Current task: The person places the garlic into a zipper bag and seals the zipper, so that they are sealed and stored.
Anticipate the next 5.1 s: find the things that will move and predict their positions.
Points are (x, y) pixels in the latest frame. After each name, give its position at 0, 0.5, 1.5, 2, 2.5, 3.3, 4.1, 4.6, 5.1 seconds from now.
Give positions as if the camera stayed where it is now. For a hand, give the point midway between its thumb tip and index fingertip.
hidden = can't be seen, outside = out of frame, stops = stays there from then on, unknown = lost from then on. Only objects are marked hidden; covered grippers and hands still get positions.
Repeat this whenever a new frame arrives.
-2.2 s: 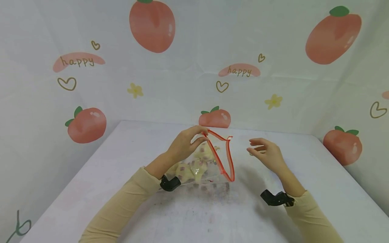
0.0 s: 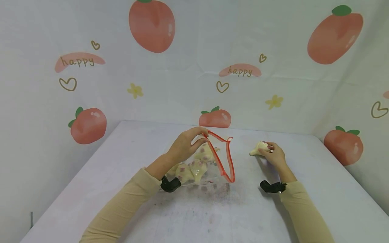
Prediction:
white garlic bulb with purple spots: (262, 148) (263, 146) (260, 143) (257, 141) (254, 142) (249, 143) (240, 147) (235, 150) (230, 152)
right hand: (264, 147) (264, 145) (261, 140) (258, 140) (255, 141) (250, 142) (240, 146) (234, 150) (227, 152)

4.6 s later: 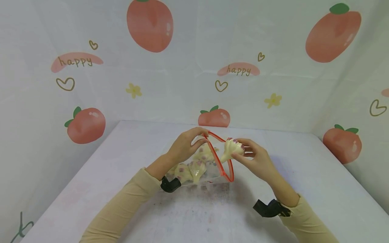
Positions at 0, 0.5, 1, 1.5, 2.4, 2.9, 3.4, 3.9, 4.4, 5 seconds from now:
white garlic bulb with purple spots: (233, 149) (229, 151) (224, 153) (221, 155) (216, 159) (214, 161) (211, 165) (208, 171) stops
right hand: (232, 149) (226, 152) (222, 153) (220, 156) (216, 158) (212, 160) (211, 164) (215, 164) (222, 150) (224, 146)

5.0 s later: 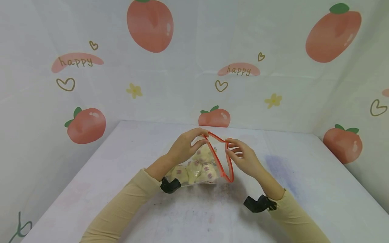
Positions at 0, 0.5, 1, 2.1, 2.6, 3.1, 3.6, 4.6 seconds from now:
clear zipper bag with red seal: (201, 165) (200, 167) (197, 168) (192, 166) (200, 157) (204, 153) stops
white garlic bulb with purple spots: (208, 172) (210, 174) (210, 177) hidden (211, 161) stops
left hand: (207, 140) (209, 143) (213, 149) (225, 187) (213, 182) (202, 184) (196, 186) (197, 187)
right hand: (224, 146) (225, 146) (227, 147) (232, 146) (242, 143) (246, 144) stops

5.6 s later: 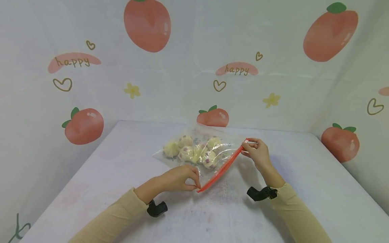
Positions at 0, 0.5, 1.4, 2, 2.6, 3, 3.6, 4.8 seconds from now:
clear zipper bag with red seal: (202, 153) (202, 154) (205, 158) (204, 161) stops
left hand: (196, 191) (196, 190) (221, 148) (234, 134) (242, 138) (239, 140) (237, 139) (236, 136)
right hand: (244, 142) (245, 144) (242, 145) (238, 147) (236, 148) (236, 145) (237, 141) (236, 146)

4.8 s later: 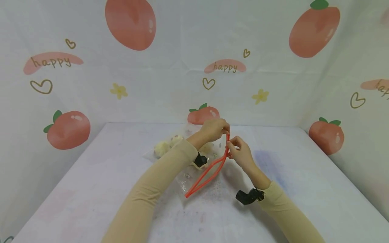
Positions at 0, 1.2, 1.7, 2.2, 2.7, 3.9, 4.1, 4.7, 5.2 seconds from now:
right hand: (226, 144) (223, 150) (223, 153) (222, 156) (221, 157) (219, 162) (219, 163) (219, 166) (217, 168)

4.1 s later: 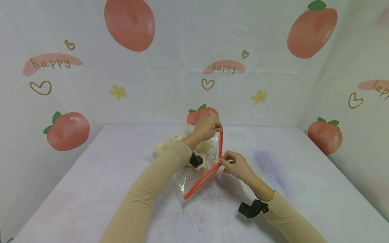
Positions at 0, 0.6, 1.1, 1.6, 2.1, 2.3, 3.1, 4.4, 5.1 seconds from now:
left hand: (221, 132) (221, 131) (221, 129) (219, 127) (217, 125) (217, 123) (214, 121) (215, 122) (212, 118)
right hand: (218, 163) (218, 166) (216, 168) (214, 173) (210, 180) (209, 185) (207, 192) (208, 191) (208, 197)

